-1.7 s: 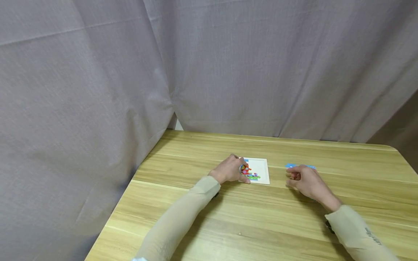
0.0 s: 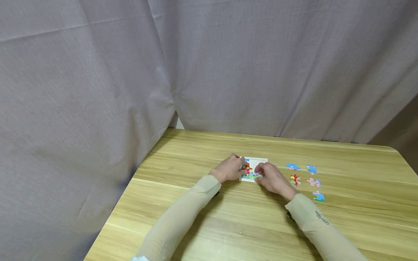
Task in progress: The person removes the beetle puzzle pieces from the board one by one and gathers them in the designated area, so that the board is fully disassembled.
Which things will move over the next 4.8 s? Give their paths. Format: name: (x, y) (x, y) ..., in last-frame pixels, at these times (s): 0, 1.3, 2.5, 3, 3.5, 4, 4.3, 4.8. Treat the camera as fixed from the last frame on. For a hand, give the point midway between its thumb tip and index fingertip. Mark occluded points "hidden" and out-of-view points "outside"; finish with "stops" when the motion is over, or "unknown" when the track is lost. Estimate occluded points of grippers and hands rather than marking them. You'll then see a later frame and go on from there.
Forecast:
green puzzle edge piece with purple spots: (253, 175) hidden (267, 179) (285, 188) (297, 194) stops
right hand: (261, 177) (262, 177) (274, 180) (291, 189) (302, 195) (304, 195) (304, 195) (292, 182)

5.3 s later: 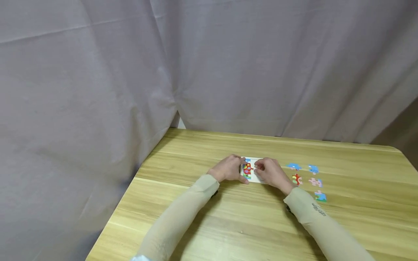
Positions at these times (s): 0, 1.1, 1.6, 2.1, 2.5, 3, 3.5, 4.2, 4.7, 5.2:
blue and orange puzzle corner piece: (248, 160) (246, 161) (246, 160) (246, 160) (246, 161) (255, 160) (274, 162) (277, 165) stops
right hand: (261, 168) (256, 163) (255, 160) (257, 159) (256, 160) (263, 159) (282, 163) (285, 165) (273, 166) (258, 170)

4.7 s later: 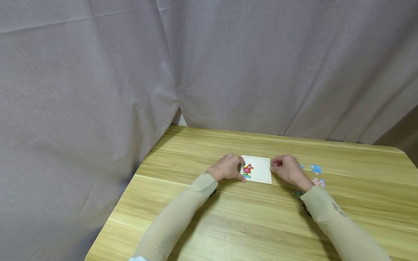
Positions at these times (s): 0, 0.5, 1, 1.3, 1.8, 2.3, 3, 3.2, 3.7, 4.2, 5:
red and yellow puzzle edge piece: (248, 167) (248, 167) (248, 168) (248, 167) (249, 167) (254, 167) (280, 173) (282, 174) (282, 175) (282, 175) hidden
right hand: (276, 166) (260, 169) (260, 169) (261, 168) (260, 167) (264, 168) (290, 176) (293, 178) (292, 178) (291, 178) (263, 177)

